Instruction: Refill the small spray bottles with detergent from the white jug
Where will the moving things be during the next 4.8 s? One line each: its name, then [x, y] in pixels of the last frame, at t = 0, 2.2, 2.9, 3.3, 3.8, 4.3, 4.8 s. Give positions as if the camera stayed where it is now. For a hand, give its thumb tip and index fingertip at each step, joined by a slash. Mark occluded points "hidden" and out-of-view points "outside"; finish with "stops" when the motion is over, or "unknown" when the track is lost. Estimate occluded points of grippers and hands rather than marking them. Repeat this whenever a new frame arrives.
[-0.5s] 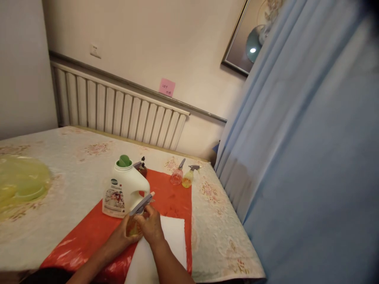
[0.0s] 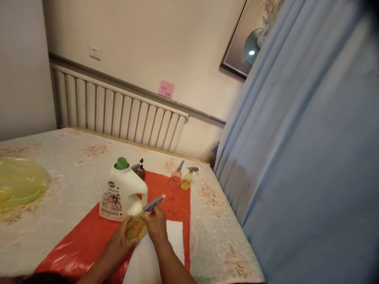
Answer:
yellow spray bottle with gray trigger: [136, 227] [186, 190] stops
right hand: [145, 215]/[144, 213] [191, 183]/[192, 181] [173, 230]/[170, 226] [173, 233]/[168, 230] stops

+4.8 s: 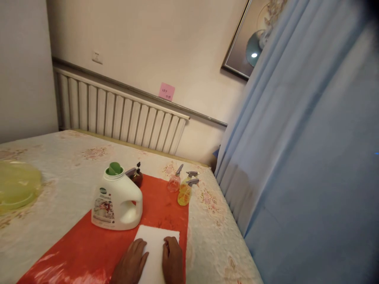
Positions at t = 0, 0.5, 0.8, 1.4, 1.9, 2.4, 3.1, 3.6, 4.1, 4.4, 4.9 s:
translucent yellow spray bottle body: hidden hidden hidden hidden hidden hidden hidden hidden [147, 188] [155, 197] [142, 244]
gray spray head with dip tube: [130, 171] [130, 171] [130, 171] [130, 171] [130, 171] [130, 171] [130, 171] [131, 175] [158, 180] [173, 189] [171, 233]
right hand: [168, 244]/[163, 242] [168, 244]/[163, 242] [168, 244]/[163, 241] [168, 244]/[163, 242] [168, 244]/[163, 242] [168, 244]/[163, 242] [139, 180]/[137, 170] [131, 180]/[131, 178] [161, 182]/[159, 183] [175, 191]/[173, 191] [174, 232]/[172, 236]

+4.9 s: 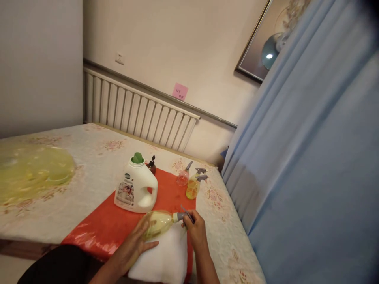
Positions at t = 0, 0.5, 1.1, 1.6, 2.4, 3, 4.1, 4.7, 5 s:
translucent yellow spray bottle body: [158, 224] [154, 237] [155, 241] [152, 248] [150, 250] [151, 249] [150, 251] stops
gray spray head with dip tube: [184, 216] [181, 235] [183, 238] [182, 241] [180, 242] stops
left hand: [146, 219]/[152, 213] [147, 226]/[150, 227] [145, 239]/[146, 219] [141, 232]/[152, 237] [140, 234]/[152, 243] [140, 242]/[149, 236] [140, 241]/[151, 241] [140, 247]/[149, 236] [138, 240]/[149, 243]
right hand: [187, 216]/[184, 219] [178, 240]/[178, 237] [179, 245]/[179, 240] [179, 248]/[177, 242] [178, 249]/[176, 243] stops

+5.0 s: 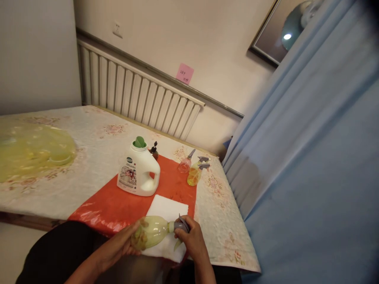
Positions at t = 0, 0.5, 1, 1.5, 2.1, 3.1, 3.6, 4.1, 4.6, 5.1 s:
translucent yellow spray bottle body: [151, 231] [152, 230] [151, 229] [152, 227] [153, 229] [158, 227] [158, 230] [158, 231] stops
gray spray head with dip tube: [181, 226] [182, 226] [181, 223] [182, 217] [183, 214] [187, 209] [187, 208] [185, 203] [187, 202] [189, 202]
left hand: [140, 220]/[151, 224] [144, 233]/[152, 217] [142, 221]/[151, 218] [141, 218]/[151, 217] [142, 218]/[156, 222] [153, 237]/[149, 216] [153, 243]/[153, 219] [148, 232]/[159, 222] [148, 232]/[159, 223] [146, 223]/[162, 217]
right hand: [178, 232]/[176, 227] [178, 230]/[177, 225] [178, 229]/[177, 220] [180, 221]/[180, 212] [182, 218]/[184, 208] [178, 214]/[181, 206] [177, 217]/[180, 210] [177, 215]/[180, 205] [177, 214]/[182, 204] [182, 211]/[186, 204]

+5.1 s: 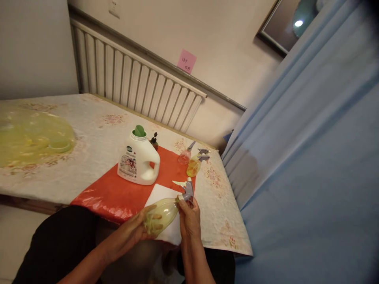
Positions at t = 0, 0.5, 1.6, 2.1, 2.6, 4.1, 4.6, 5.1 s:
translucent yellow spray bottle body: [160, 215] [163, 213] [162, 216] [161, 215] [161, 218] [142, 193] [140, 194] [144, 195]
gray spray head with dip tube: [188, 191] [191, 191] [189, 192] [187, 194] [187, 194] [194, 188] [186, 179] [181, 179]
left hand: [145, 209]/[161, 204] [144, 207]/[160, 205] [151, 219]/[160, 206] [149, 207]/[163, 209] [152, 219]/[160, 206] [145, 198]/[139, 187] [142, 199]/[134, 189] [147, 201]/[139, 189]
right hand: [181, 198]/[185, 192] [183, 199]/[188, 190] [180, 201]/[185, 193] [179, 203]/[184, 194] [180, 204]/[184, 192] [190, 186]/[191, 188] [184, 175]/[183, 176] [185, 182]/[185, 182]

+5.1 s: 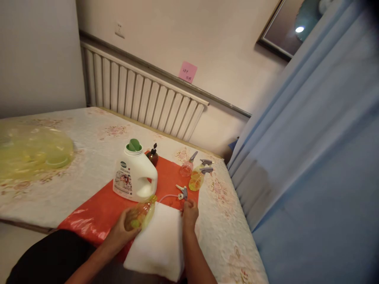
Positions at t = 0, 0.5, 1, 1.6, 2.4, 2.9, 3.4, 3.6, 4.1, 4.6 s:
translucent yellow spray bottle body: [139, 216] [141, 214] [135, 217] [134, 216] [140, 211] [141, 210] [141, 211] [142, 211] [141, 211] [139, 203]
white detergent jug with green spout: [134, 175] [134, 175] [134, 175] [134, 175] [134, 175] [134, 175] [134, 175] [133, 177] [136, 159] [167, 178]
left hand: [142, 224]/[135, 208] [141, 223]/[135, 206] [136, 226]/[128, 207] [137, 221]/[130, 204] [140, 218]/[138, 199] [139, 218]/[138, 198] [138, 219]/[140, 199] [138, 220]/[140, 198] [136, 221]/[140, 199] [138, 209]/[138, 192]
right hand: [186, 198]/[186, 199] [170, 221]/[169, 216] [170, 222]/[167, 218] [171, 222]/[167, 218] [168, 221]/[165, 218] [166, 221]/[164, 218] [161, 192]/[165, 186] [144, 182]/[146, 177] [144, 159]/[148, 158] [176, 172]/[183, 174]

